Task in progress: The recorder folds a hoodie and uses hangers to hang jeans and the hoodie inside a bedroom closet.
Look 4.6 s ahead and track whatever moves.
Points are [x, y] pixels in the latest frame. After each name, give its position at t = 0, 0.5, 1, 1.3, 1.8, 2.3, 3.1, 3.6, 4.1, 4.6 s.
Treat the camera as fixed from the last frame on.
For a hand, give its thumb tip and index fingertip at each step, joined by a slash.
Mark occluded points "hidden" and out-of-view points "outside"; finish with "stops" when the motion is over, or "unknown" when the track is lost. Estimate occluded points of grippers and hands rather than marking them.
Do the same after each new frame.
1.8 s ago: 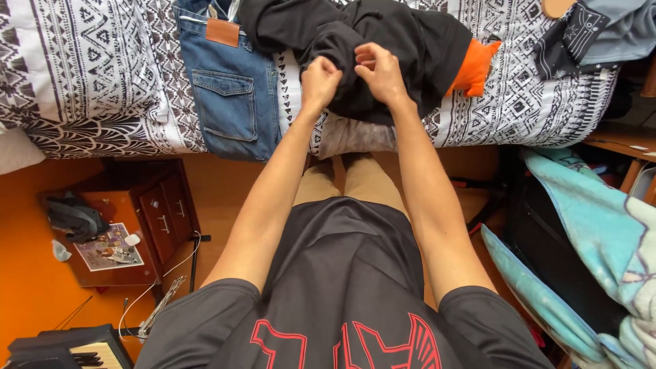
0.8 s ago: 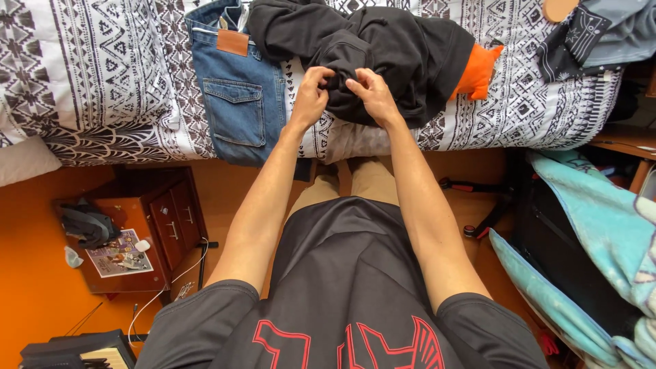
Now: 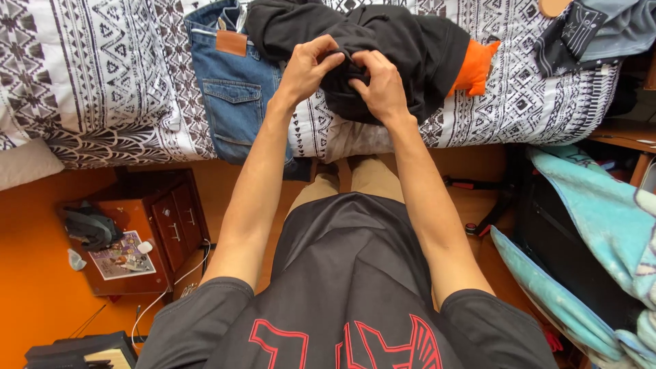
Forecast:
left hand: [342, 57]/[334, 57] [354, 34]/[348, 43] [341, 26]/[333, 40] [334, 19]/[328, 35] [339, 37]/[341, 35] [345, 63]/[348, 57] [345, 62]/[354, 55] [351, 80]/[363, 73] [353, 86]/[357, 81] [343, 66]/[350, 62]
right hand: [348, 80]/[353, 64] [362, 63]/[351, 55] [360, 71]/[361, 74] [360, 68]/[365, 68] [356, 60]/[366, 58] [360, 61]/[362, 61] [384, 48]/[382, 36] [373, 73]/[378, 66] [379, 68]/[384, 69] [350, 74]/[359, 71]

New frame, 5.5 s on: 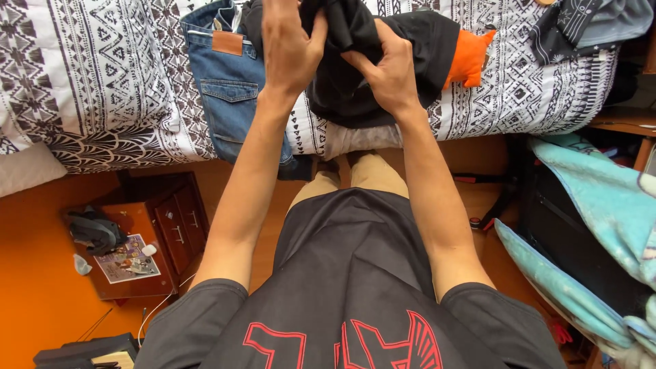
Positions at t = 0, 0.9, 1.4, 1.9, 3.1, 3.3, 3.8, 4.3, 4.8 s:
black hoodie: [359, 56] [354, 57] [356, 64] [362, 72] [355, 78] [352, 81] [350, 82] [360, 97] [367, 88]
left hand: [327, 11]/outside [308, 2]/[300, 21] [340, 83]/[341, 52] [350, 148]/[353, 143] [322, 70]/[330, 41] [330, 76]/[345, 46] [311, 42]/[306, 37] [324, 111]/[321, 105] [344, 78]/[329, 83]
right hand: [343, 53]/[350, 34] [305, 79]/[319, 11] [367, 23]/[365, 53] [373, 88]/[389, 75] [425, 24]/[421, 18] [392, 51]/[392, 16] [391, 61]/[378, 61] [423, 25]/[440, 8] [341, 105]/[351, 102]

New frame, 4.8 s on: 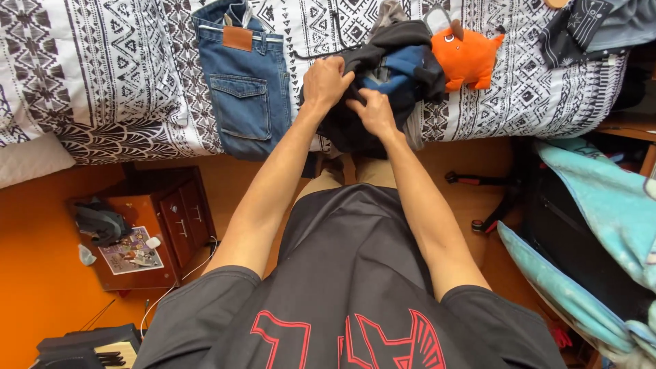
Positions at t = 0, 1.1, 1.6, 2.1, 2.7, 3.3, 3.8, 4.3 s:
black hoodie: [374, 84] [371, 81] [370, 79] [370, 81] [376, 79] [365, 96] [352, 92] [363, 92]
left hand: [352, 73]/[337, 78] [352, 84]/[354, 81] [342, 67]/[329, 68] [368, 93]/[362, 80] [361, 62]/[352, 68] [337, 98]/[332, 69] [304, 127]/[314, 127] [366, 125]/[367, 111]
right hand: [348, 100]/[358, 98] [382, 83]/[396, 73] [383, 76]/[378, 75] [390, 63]/[373, 68] [358, 86]/[369, 72] [329, 187]/[303, 160] [361, 107]/[344, 94] [401, 73]/[398, 46]

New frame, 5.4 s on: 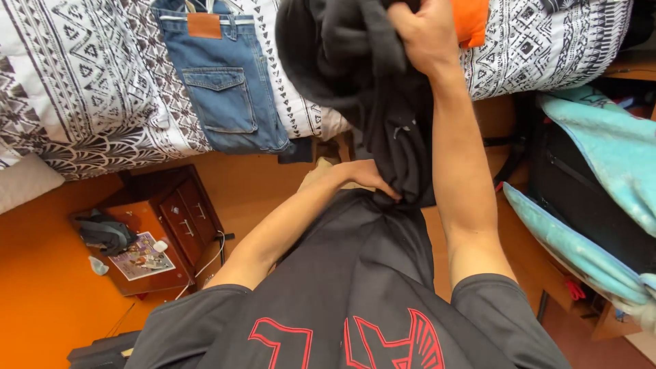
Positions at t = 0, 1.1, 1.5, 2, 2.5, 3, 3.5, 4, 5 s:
left hand: [393, 197]/[397, 179] [336, 86]/[315, 49] [324, 54]/[317, 43] [335, 89]/[331, 89] [332, 88]/[314, 79] [311, 256]/[288, 263] [349, 364]/outside outside outside
right hand: [396, 7]/[395, 5] [365, 4]/outside [373, 0]/[386, 16] [381, 49]/[394, 52] [368, 43]/[374, 51] [297, 218]/[302, 214] [323, 352]/[324, 347] outside outside

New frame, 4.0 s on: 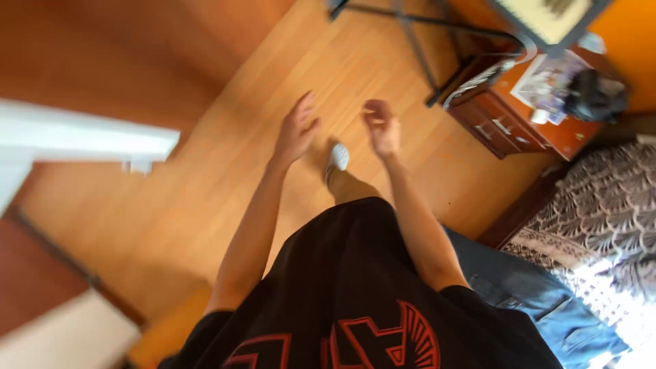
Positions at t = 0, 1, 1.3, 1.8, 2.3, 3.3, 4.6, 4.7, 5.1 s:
left hand: [321, 121]/[311, 93] [478, 95]/[515, 93] [463, 163]/[504, 172] [454, 194]/[495, 206] [464, 185]/[512, 177] outside outside outside outside
right hand: [365, 115]/[366, 106] [481, 118]/[494, 132] [462, 197]/[468, 219] [440, 248]/[442, 272] [453, 238]/[450, 254] outside outside outside outside

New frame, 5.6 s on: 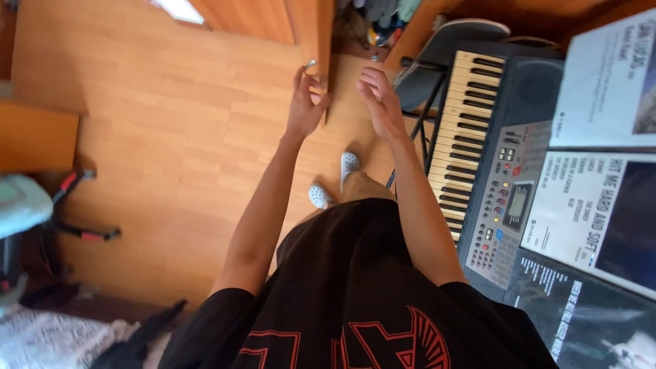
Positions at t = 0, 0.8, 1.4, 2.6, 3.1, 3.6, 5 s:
wooden closet door: [316, 41] [238, 19] hidden hidden hidden hidden hidden
left hand: [327, 95]/[319, 83] [278, 101]/[255, 99] outside unknown
right hand: [361, 83]/[364, 70] [324, 54]/[326, 39] outside unknown

